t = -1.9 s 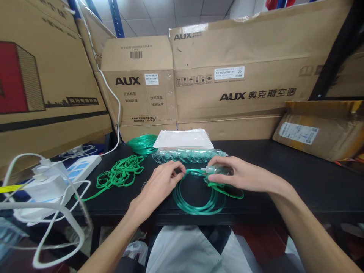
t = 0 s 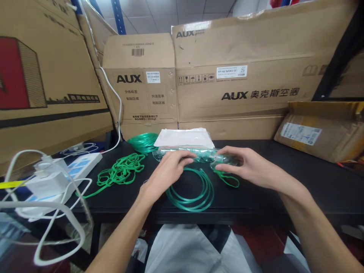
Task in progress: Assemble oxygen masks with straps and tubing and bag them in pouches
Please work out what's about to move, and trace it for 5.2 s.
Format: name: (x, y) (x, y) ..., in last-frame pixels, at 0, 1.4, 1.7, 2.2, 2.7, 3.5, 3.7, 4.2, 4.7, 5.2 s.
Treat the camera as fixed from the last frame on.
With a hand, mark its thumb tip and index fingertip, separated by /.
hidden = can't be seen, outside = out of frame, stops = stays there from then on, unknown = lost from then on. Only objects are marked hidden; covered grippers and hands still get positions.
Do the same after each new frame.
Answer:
clear oxygen mask with green strap: (225, 161) (212, 163) (214, 163) (214, 163) (215, 167) (217, 173) (216, 174) (213, 173) (214, 171) (210, 170)
coil of green tubing: (191, 190) (190, 192) (190, 192) (190, 192) (190, 192) (189, 194) (191, 198) (191, 197) (193, 193) (192, 193)
left hand: (191, 160)/(197, 159) (200, 159)/(197, 171) (200, 159)/(199, 170) (201, 159)/(202, 168) (201, 161)/(204, 164) (202, 164)/(205, 165) (199, 163)/(202, 164) (194, 164)/(199, 168) (197, 163)/(201, 170) (195, 163)/(198, 173)
right hand: (215, 168)/(214, 161) (208, 170)/(205, 159) (208, 168)/(205, 157) (209, 168)/(204, 159) (210, 167)/(211, 176) (210, 169)/(218, 181) (206, 166)/(216, 179) (205, 169)/(212, 178) (208, 170)/(218, 179) (207, 171)/(209, 175)

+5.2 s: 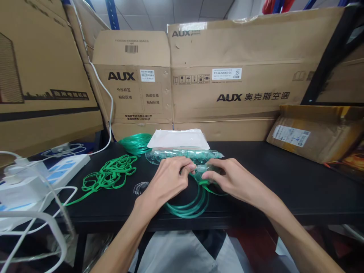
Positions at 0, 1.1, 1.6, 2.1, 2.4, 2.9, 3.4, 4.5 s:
clear oxygen mask with green strap: (206, 172) (206, 164) (206, 167) (207, 170) (205, 169) (200, 169) (202, 168) (199, 179)
coil of green tubing: (187, 197) (185, 197) (186, 198) (184, 199) (184, 198) (185, 196) (185, 197) (191, 221)
left hand: (190, 165)/(193, 175) (195, 159)/(193, 171) (194, 161)/(194, 169) (193, 163)/(195, 171) (191, 170)/(192, 167) (177, 177)/(178, 170) (184, 171)/(185, 170) (190, 194)/(192, 175)
right hand: (203, 173)/(205, 177) (204, 168)/(201, 163) (203, 169)/(205, 170) (201, 166)/(203, 176) (197, 177)/(196, 169) (206, 175)/(203, 168) (196, 228)/(178, 229) (197, 224)/(199, 247)

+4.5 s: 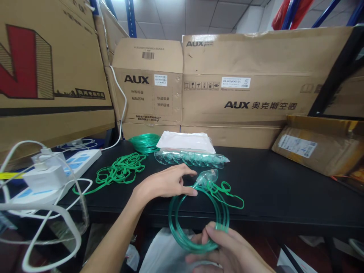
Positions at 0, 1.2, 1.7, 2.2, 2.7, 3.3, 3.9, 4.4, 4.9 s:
clear oxygen mask with green strap: (206, 180) (204, 160) (211, 158) (238, 157) (245, 157) (243, 157) (240, 157) (240, 186) (216, 221)
coil of green tubing: (198, 219) (208, 198) (205, 198) (235, 205) (242, 202) (242, 202) (244, 205) (246, 235) (234, 257)
white pouch with clear front: (185, 142) (185, 142) (185, 142) (185, 142) (185, 142) (185, 141) (178, 133) (196, 159) (188, 160)
left hand: (198, 194)/(199, 176) (202, 170)/(192, 181) (202, 168)/(199, 179) (217, 168)/(214, 180) (215, 143)/(207, 139) (213, 141)/(208, 136) (193, 122)/(190, 126) (207, 165)/(205, 166) (211, 181)/(212, 179)
right hand: (206, 221)/(207, 243) (206, 170)/(199, 173) (200, 172)/(194, 171) (220, 172)/(218, 173) (225, 175)/(222, 174) (224, 176)/(220, 175) (229, 169)/(218, 177) (256, 198)/(218, 237) (233, 247)/(212, 226)

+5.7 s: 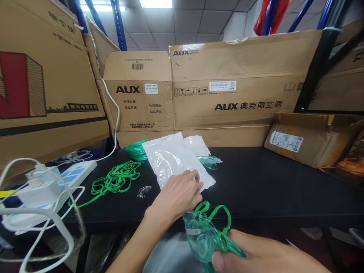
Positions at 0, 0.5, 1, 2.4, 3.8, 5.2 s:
clear oxygen mask with green strap: (201, 235) (203, 230) (211, 201) hidden hidden (186, 175)
coil of green tubing: (226, 259) (233, 261) (250, 247) (260, 237) (234, 223) (205, 187)
white pouch with clear front: (176, 164) (179, 177) (180, 184) (196, 166) (184, 179) (201, 183)
left hand: (197, 191)/(199, 192) (202, 182)/(202, 193) (205, 179)/(209, 185) (217, 184)/(224, 192) (219, 181)/(222, 188) (244, 207)/(246, 205)
right hand: (214, 263)/(210, 260) (215, 255)/(223, 257) (217, 211)/(223, 229) (219, 189)/(220, 232) (242, 205)/(229, 196) (227, 206)/(219, 205)

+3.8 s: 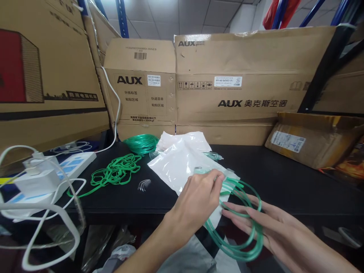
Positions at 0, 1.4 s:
coil of green tubing: (234, 218) (207, 182)
white pouch with clear front: (189, 173) (205, 177)
left hand: (221, 177)/(224, 184) (245, 203)/(247, 201)
right hand: (244, 201)/(230, 192) (229, 201)/(219, 200)

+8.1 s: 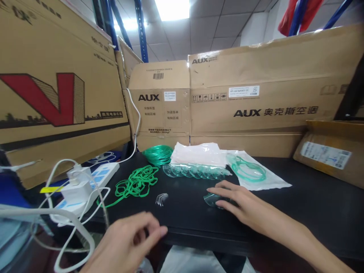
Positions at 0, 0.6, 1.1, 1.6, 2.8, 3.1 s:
clear oxygen mask without strap: (216, 199) (204, 196) (206, 196) (211, 197) (213, 195) (218, 181)
small metal nose clip: hidden hidden hidden (183, 200) (199, 188) (204, 174)
left hand: (164, 233)/(155, 246) (167, 204)/(166, 196) (180, 189)/(177, 193) (183, 201)/(187, 199) (205, 193)/(200, 185) (207, 176)/(199, 184)
right hand: (218, 206)/(208, 192) (203, 201)/(194, 188) (205, 203)/(196, 190) (214, 204)/(207, 186) (211, 196)/(204, 189) (214, 186)/(213, 172)

